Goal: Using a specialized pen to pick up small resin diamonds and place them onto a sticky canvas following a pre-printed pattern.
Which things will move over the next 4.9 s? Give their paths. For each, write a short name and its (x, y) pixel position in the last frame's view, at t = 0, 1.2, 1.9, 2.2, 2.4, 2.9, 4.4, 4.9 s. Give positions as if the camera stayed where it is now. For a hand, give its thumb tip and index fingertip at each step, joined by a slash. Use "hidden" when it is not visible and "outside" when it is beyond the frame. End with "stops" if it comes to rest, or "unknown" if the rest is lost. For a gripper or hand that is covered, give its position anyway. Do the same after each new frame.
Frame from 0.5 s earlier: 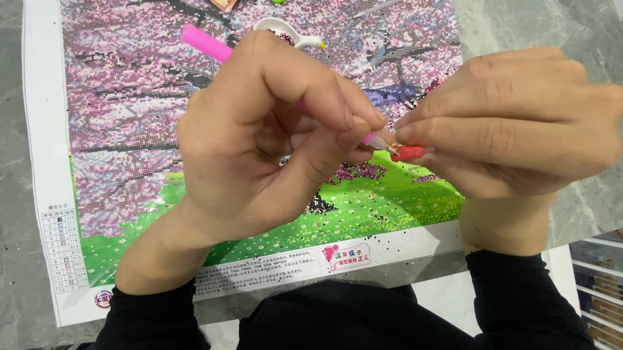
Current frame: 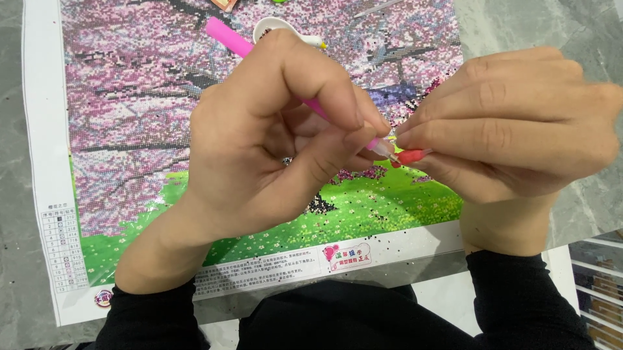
pink diamond painting pen: (302, 92) (303, 93) (304, 94) (293, 89) (288, 91) (288, 94) (304, 98) (318, 103)
small red wax piece: (410, 157) (410, 156) (411, 154) (398, 150) (401, 140) (409, 137) (409, 136) hidden
left hand: (365, 128)/(347, 112) (366, 130)/(343, 108) (370, 124)/(344, 104) (362, 119)/(336, 106) (360, 114)/(345, 106) (363, 115)/(352, 110) (371, 126)/(351, 114) (384, 131)/(355, 116)
right hand: (406, 146)/(404, 142) (407, 151)/(406, 142) (403, 147)/(404, 137) (398, 135)/(406, 128) (400, 128)/(409, 121) (392, 126)/(404, 119) (398, 123)/(411, 116) unknown

